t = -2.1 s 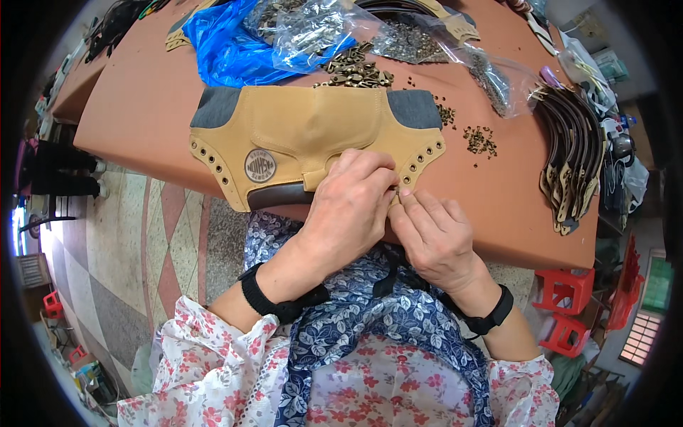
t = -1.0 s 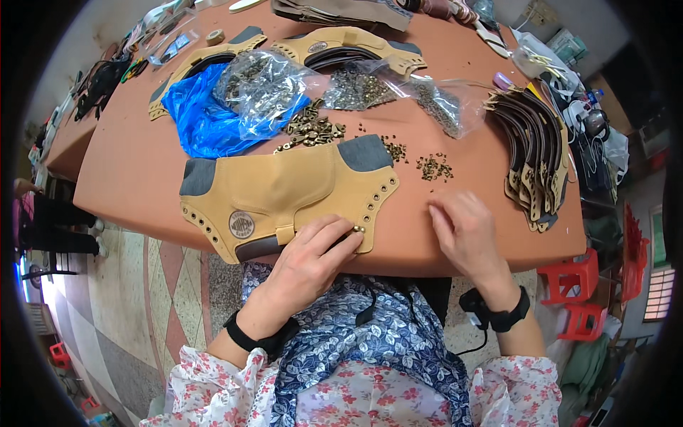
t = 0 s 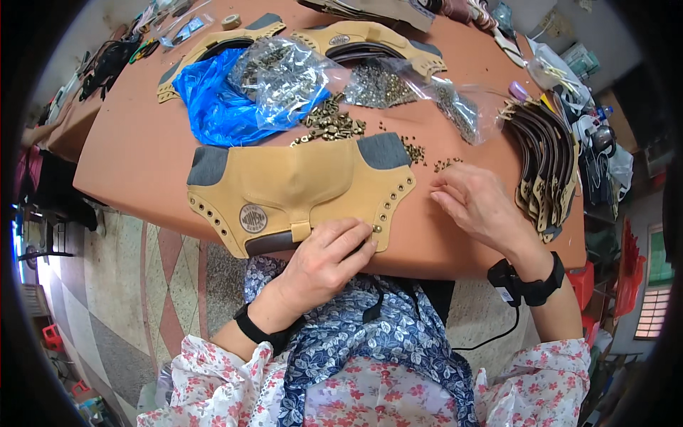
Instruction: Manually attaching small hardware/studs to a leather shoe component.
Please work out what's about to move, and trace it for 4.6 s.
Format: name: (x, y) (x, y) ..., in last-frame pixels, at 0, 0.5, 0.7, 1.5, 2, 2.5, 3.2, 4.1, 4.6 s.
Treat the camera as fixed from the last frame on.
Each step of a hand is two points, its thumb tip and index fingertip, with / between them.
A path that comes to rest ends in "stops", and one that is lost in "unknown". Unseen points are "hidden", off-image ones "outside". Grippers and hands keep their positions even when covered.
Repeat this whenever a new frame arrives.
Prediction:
small brass lace hook: hidden hidden (364, 128) (370, 126) hidden hidden hidden (382, 224) (386, 233)
right hand: (438, 193)/(440, 184) (385, 127)/(382, 123) (372, 129)/(372, 122) (382, 131)/(375, 124) (382, 133)/(379, 130) (407, 132)/(405, 126) (414, 149)/(413, 142) (395, 228)/(392, 219) (395, 236)/(400, 232)

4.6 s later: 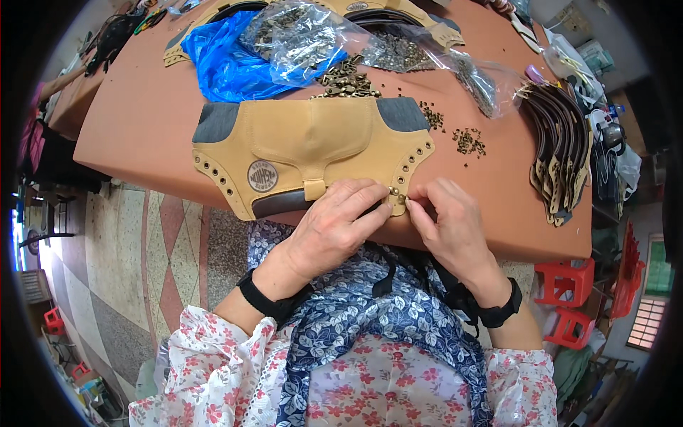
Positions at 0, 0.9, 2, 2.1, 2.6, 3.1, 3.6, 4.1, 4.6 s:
left hand: (368, 224)/(388, 204) (370, 223)/(385, 203) (396, 222)/(391, 194) (392, 220)/(390, 195) (381, 213)/(384, 201) (373, 217)/(385, 201) (370, 223)/(386, 203) stops
right hand: (410, 203)/(416, 199) (408, 213)/(414, 207) (414, 212)/(408, 199) (413, 215)/(403, 199) (411, 217)/(402, 202) (411, 223)/(401, 203) (407, 227)/(400, 207) stops

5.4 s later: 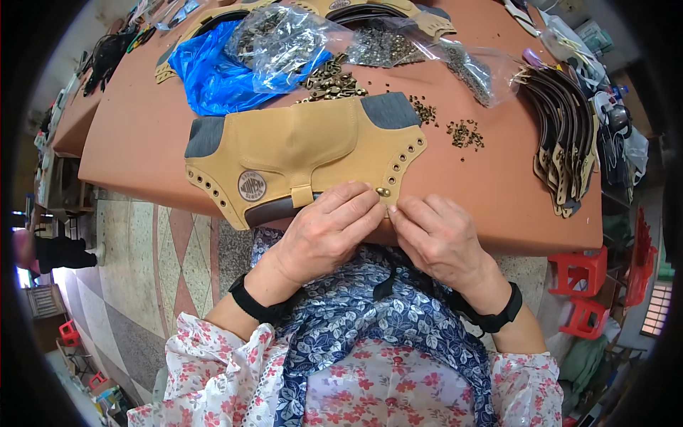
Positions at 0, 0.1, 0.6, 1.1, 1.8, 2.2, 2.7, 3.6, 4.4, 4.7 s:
tiny brass rivet: hidden hidden (444, 128) (436, 120) (439, 118) (397, 201) (391, 204) (392, 206) (391, 204) (395, 201)
right hand: (404, 230)/(398, 212) (400, 224)/(398, 210) (454, 130)/(454, 127) (444, 119)/(444, 118) (444, 120)/(446, 116) (402, 203)/(403, 197) (399, 208)/(398, 202) (399, 212)/(398, 204) (398, 209)/(395, 205) (402, 205)/(399, 198)

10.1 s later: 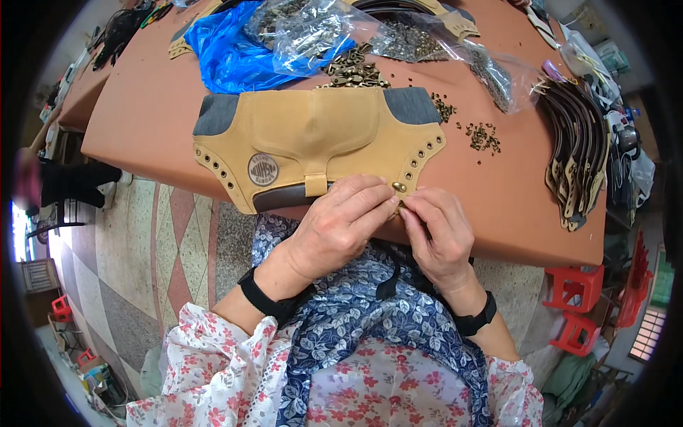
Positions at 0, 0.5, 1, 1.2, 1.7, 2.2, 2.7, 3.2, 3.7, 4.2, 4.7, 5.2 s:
right hand: (406, 210)/(409, 201) (406, 207)/(409, 202) (407, 203)/(410, 199) (406, 203)/(410, 198) (409, 207)/(413, 199) (409, 208)/(410, 197) (408, 215)/(408, 201) (407, 221)/(404, 205) (415, 218)/(411, 198) (408, 231)/(405, 203) (424, 212)/(426, 191) (410, 205)/(429, 200)

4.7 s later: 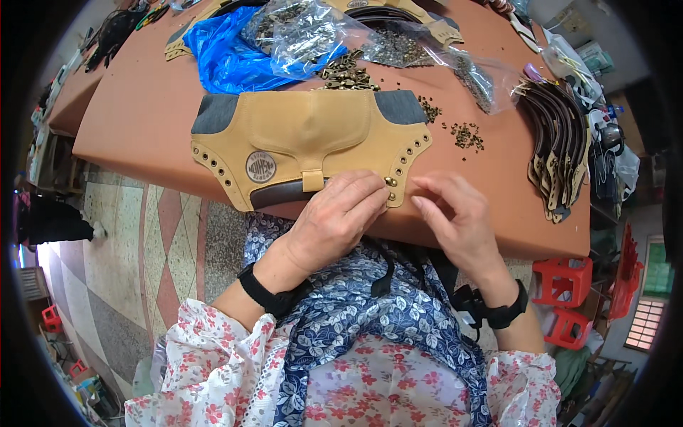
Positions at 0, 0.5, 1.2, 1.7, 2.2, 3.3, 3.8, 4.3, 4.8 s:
right hand: (415, 206)/(416, 187) (401, 201)/(419, 197) (404, 197)/(424, 192) (400, 189)/(422, 189) (411, 188)/(416, 182) (411, 213)/(399, 181) (411, 227)/(401, 191) (401, 232)/(400, 200) (421, 211)/(420, 192)

